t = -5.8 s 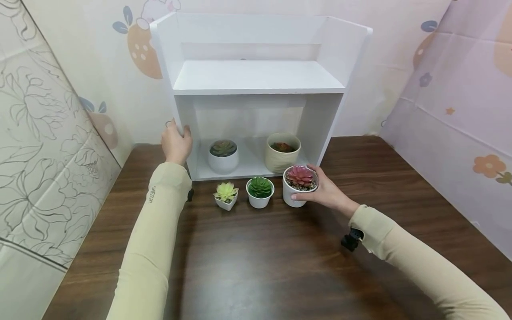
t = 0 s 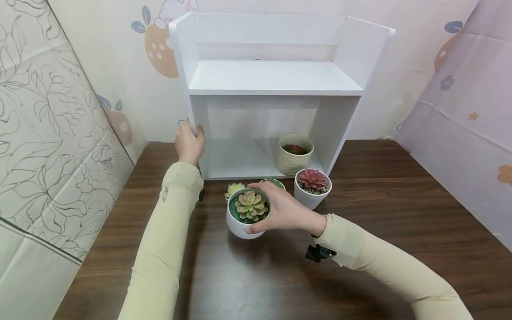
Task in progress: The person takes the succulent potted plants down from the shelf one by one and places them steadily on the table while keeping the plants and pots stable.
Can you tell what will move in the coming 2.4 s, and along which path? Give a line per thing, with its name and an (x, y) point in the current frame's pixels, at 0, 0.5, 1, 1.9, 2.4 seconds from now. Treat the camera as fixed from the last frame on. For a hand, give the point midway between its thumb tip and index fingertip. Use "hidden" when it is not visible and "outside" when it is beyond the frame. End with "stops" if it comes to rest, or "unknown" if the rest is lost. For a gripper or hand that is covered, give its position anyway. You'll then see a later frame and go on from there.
pink-green succulent in round white pot: (248, 212) (248, 222) stops
right hand: (255, 207) (254, 217) (254, 221) (257, 215) (271, 185)

